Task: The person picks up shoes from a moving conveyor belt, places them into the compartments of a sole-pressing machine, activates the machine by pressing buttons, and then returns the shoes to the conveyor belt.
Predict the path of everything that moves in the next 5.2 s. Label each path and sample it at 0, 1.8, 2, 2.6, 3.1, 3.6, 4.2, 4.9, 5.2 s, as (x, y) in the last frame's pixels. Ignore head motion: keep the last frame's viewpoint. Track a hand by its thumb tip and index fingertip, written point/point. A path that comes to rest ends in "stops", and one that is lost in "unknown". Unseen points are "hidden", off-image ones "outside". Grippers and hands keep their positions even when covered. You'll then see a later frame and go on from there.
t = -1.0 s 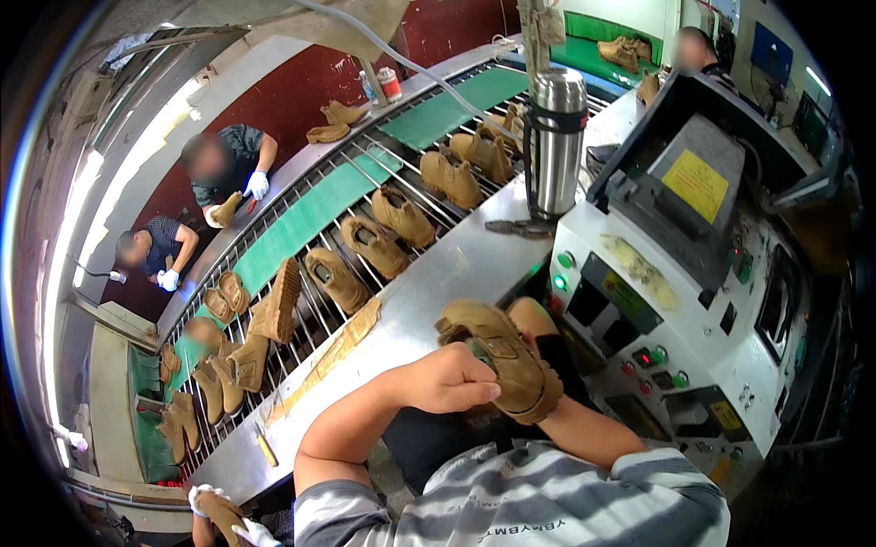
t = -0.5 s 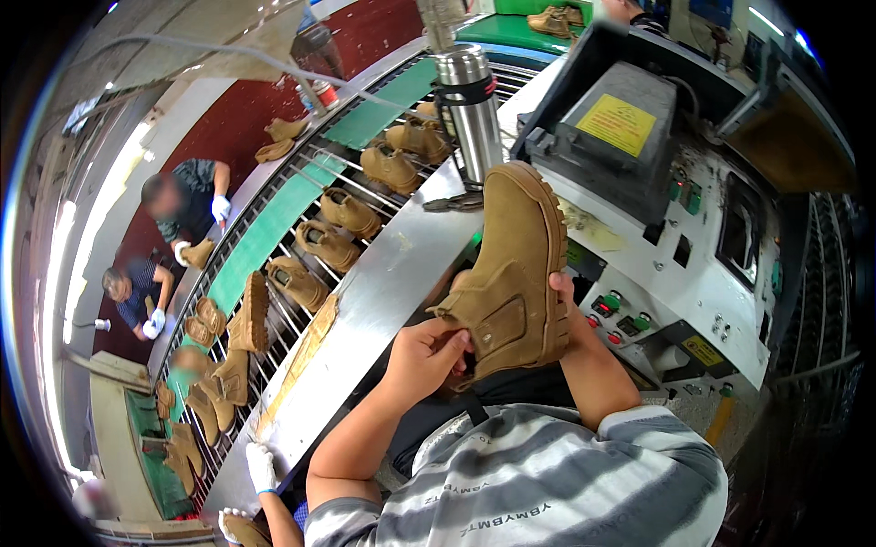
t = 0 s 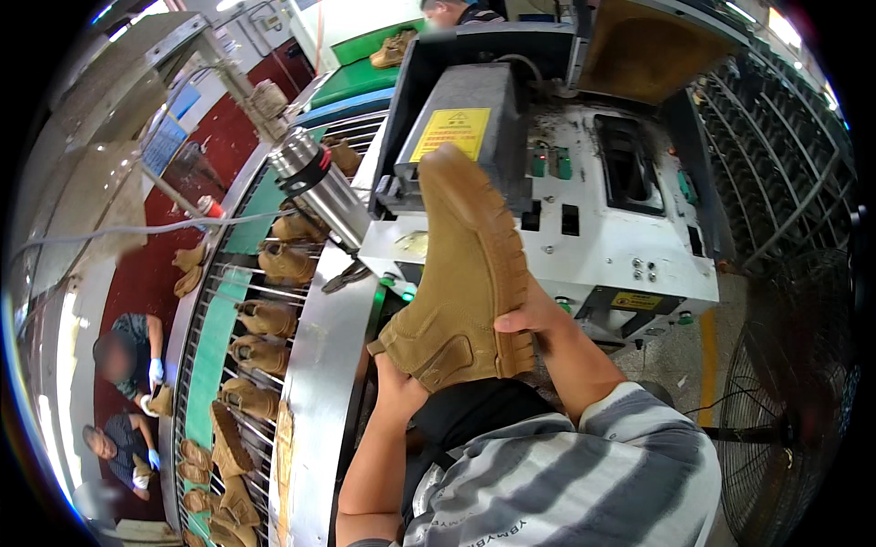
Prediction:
tan suede ankle boot: (463, 280) (635, 154) (635, 154) (635, 154) hidden hidden hidden hidden hidden
tan suede ankle boot: hidden (470, 143) (470, 143) (470, 143) (483, 142) (507, 149) (268, 478) (291, 445) (290, 449)
left hand: (449, 352)/(431, 319) (492, 340)/(491, 341) (565, 343)/(562, 346) (362, 376)/(368, 386) (335, 421)/(345, 435) (335, 419)/(329, 415) (277, 511)/(270, 495) (248, 470)/(255, 469) (233, 453)/(243, 450)
right hand: (497, 324)/(482, 224) (659, 208)/(665, 191) (703, 317)/(701, 326) (480, 277)/(488, 249) (457, 134)/(493, 108) (479, 186)/(526, 153) (314, 469)/(282, 439) (336, 468)/(307, 436) (340, 473)/(310, 441)

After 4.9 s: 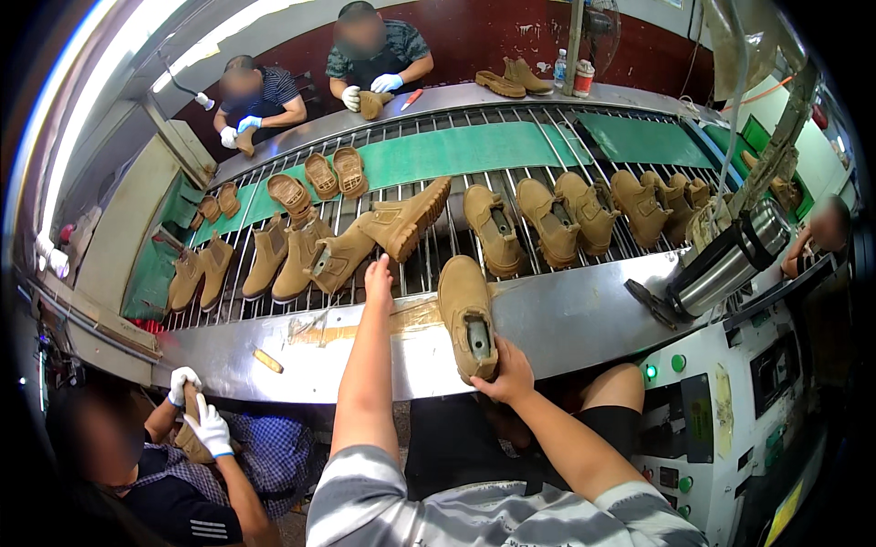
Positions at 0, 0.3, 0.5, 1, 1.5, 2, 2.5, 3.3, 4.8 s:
tan suede ankle boot: (467, 315) (457, 323) (461, 319) (456, 314) (471, 311) (459, 256) (452, 250) (460, 225) (460, 225)
tan suede ankle boot: (408, 220) (409, 219) (429, 219) (421, 228) (391, 311) (392, 336) (390, 336) (391, 350) (791, 392)
left hand: (381, 256)/(383, 259) (387, 226)/(392, 232) (417, 227)/(395, 221) (407, 223)/(402, 222) (387, 330)/(364, 310) (399, 382)/(374, 363) (394, 387)/(369, 369) (385, 380)/(380, 364) (550, 343)/(546, 347)
right hand: (472, 380)/(495, 334) (469, 386)/(491, 340) (471, 382)/(493, 336) (465, 381)/(487, 332) (469, 378)/(495, 333) (429, 266)/(461, 241) (428, 272)/(453, 244) (448, 355)/(458, 337) (807, 392)/(827, 390)

